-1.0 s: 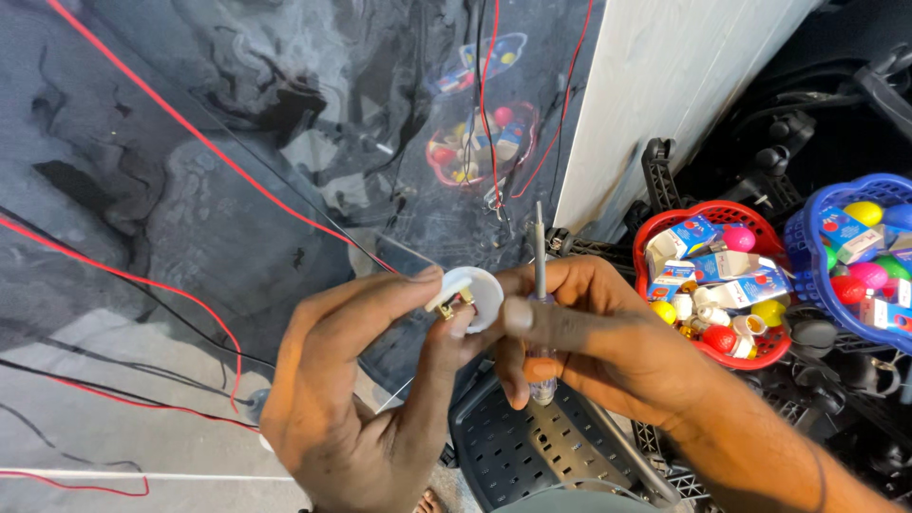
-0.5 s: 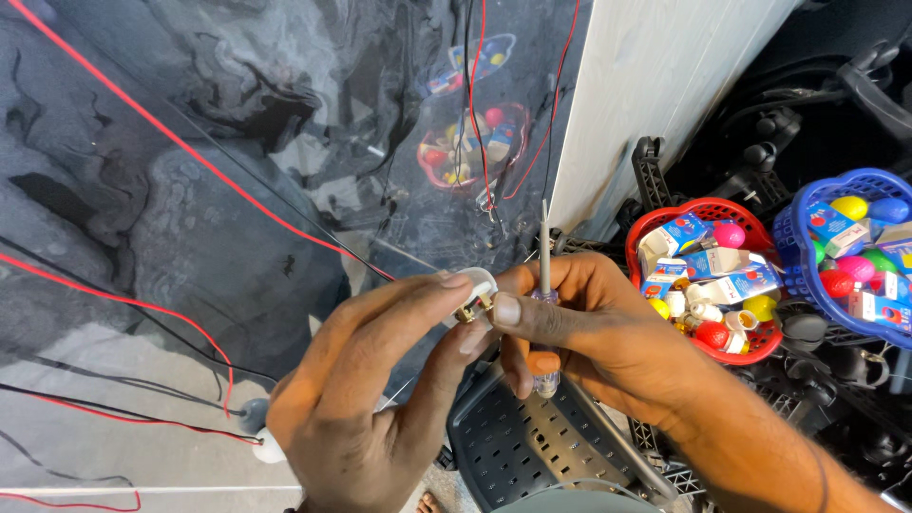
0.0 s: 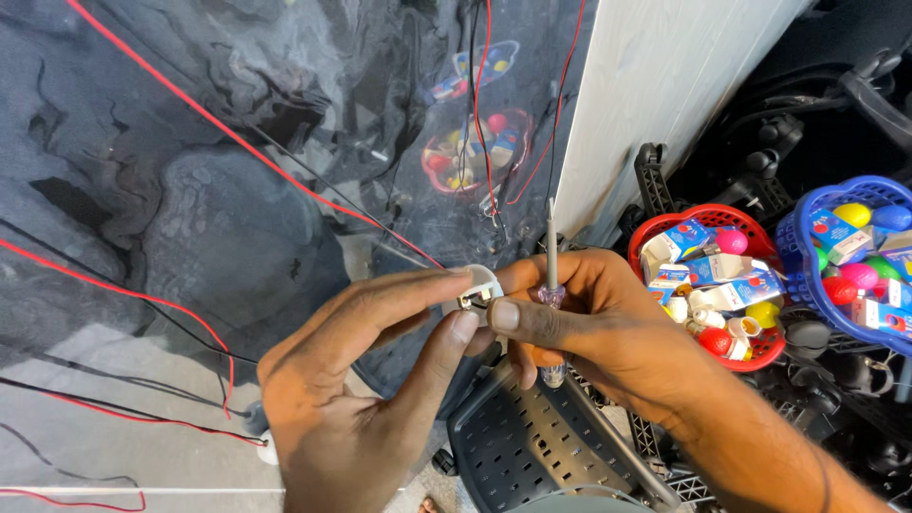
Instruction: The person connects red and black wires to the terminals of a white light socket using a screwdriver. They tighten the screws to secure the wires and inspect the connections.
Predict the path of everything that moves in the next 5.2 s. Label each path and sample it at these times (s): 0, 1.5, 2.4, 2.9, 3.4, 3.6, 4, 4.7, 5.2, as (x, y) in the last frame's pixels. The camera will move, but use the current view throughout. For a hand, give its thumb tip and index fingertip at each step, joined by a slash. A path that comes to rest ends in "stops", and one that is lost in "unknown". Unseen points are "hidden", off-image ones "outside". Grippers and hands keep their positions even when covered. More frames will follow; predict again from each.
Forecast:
white light socket: (477, 291) (478, 291) (502, 282) (516, 293) (536, 269) (529, 265) (529, 269) (533, 262) (522, 257)
screwdriver with clear handle: (551, 294) (540, 296) (554, 287) (567, 291) (593, 272) (591, 271) (587, 266) stops
red and black wire pair: (264, 160) (260, 151) (258, 155) (266, 160) (237, 195) (228, 191) (222, 181) (275, 167) (259, 160)
left hand: (467, 315)/(459, 274) (475, 321)/(476, 292) (487, 311)/(469, 259) (486, 309)/(506, 288) (499, 302)/(503, 276) (488, 291)/(483, 262) (488, 295)/(477, 286) (503, 284)/(505, 269) (476, 255)/(486, 254)
right hand: (505, 312)/(486, 319) (501, 300)/(469, 306) (512, 304)/(482, 274) (522, 308)/(496, 284) (548, 272)/(517, 277) (557, 283)/(504, 274) (550, 279)/(502, 261) (552, 269)/(511, 249) (553, 269)/(500, 247)

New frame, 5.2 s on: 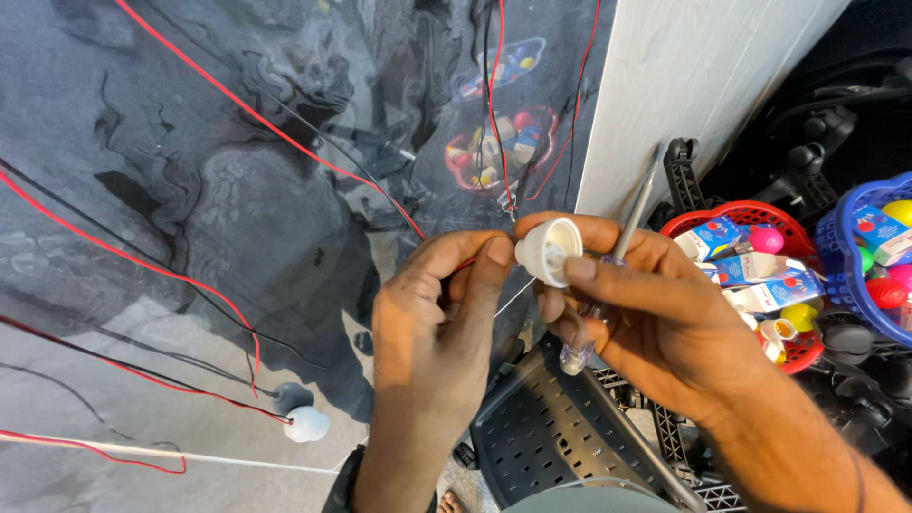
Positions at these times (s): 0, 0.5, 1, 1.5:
white light socket: (549, 252) (575, 247) (549, 264) (544, 260)
screwdriver with clear handle: (614, 261) (608, 277) (613, 287) (642, 283)
red and black wire pair: (302, 148) (282, 166) (286, 186) (292, 184)
left hand: (503, 247)/(513, 248) (535, 260)/(522, 241) (570, 287)/(560, 240) (529, 260)/(549, 245)
right hand: (579, 264)/(527, 241) (608, 254)/(551, 233) (576, 276)/(552, 260) (580, 256)/(559, 265)

